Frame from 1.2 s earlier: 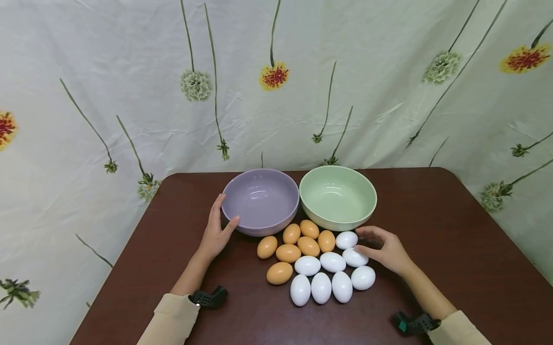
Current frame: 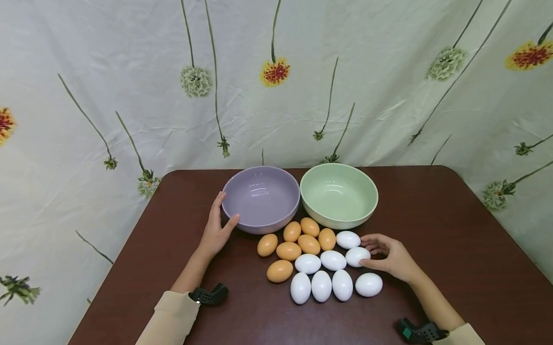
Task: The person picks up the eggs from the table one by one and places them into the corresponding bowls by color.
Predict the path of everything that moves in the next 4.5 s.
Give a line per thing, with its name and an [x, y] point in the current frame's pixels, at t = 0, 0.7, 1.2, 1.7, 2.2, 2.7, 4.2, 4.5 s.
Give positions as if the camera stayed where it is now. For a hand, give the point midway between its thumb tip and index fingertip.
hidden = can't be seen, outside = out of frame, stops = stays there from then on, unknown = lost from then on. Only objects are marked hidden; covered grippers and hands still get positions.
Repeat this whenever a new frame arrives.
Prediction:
white egg: [358, 257] [358, 256] [359, 256] [361, 250] [360, 237] [351, 225] [291, 195] [279, 195]
right hand: [349, 250] [349, 255] [350, 255] [352, 249] [352, 236] [343, 225] [283, 195] [270, 194]

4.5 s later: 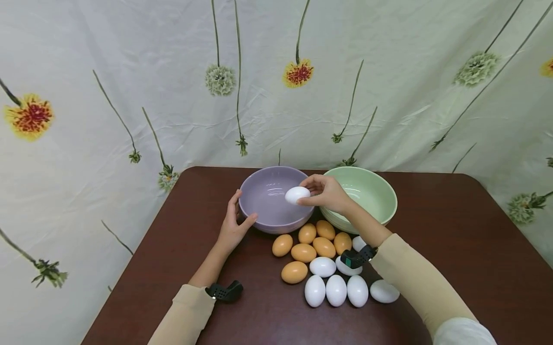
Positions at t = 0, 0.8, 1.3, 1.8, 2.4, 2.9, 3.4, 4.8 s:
white egg: [297, 196] [273, 197] [276, 207] [273, 212] stops
right hand: [288, 195] [263, 198] [266, 207] [264, 212] [260, 195] [278, 188] [305, 191] [372, 247]

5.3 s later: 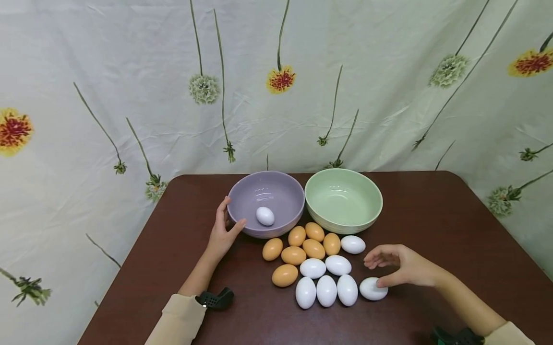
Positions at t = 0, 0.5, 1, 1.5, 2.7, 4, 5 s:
white egg: [373, 288] [373, 288] [373, 287] [370, 263] [340, 212] [297, 196] [272, 193]
right hand: [359, 270] [359, 285] [359, 286] [357, 263] [327, 212] [286, 197] [259, 194]

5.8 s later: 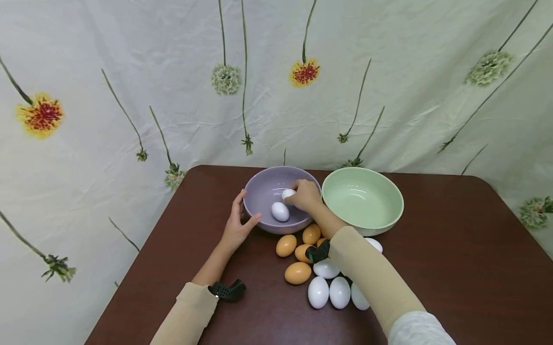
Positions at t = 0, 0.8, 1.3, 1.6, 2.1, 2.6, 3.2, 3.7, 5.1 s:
right hand: [277, 195] [277, 203] [275, 198] [274, 191] [279, 187] [290, 189] [310, 197] [331, 207] [365, 244]

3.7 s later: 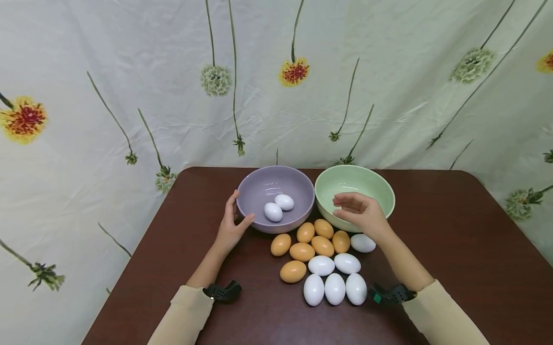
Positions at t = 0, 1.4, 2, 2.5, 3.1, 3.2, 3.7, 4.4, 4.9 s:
white egg: [363, 242] [363, 242] [361, 247] [361, 246] [363, 242] [363, 239] [358, 225] [335, 201] [311, 190]
right hand: [323, 205] [358, 241] [350, 244] [348, 244] [351, 240] [351, 238] [346, 225] [324, 201] [300, 190]

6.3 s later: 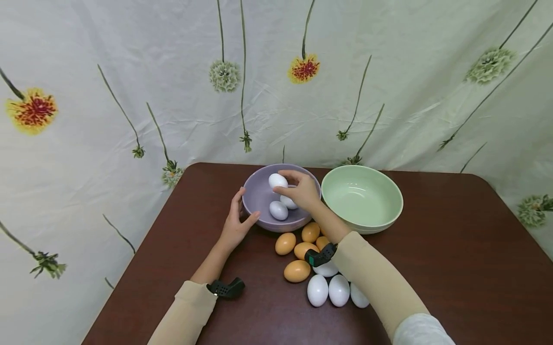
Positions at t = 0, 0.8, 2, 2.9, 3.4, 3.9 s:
white egg: [278, 182] [277, 193] [270, 205] stops
right hand: [265, 180] [263, 190] [256, 206] [255, 191] [264, 189] [282, 195]

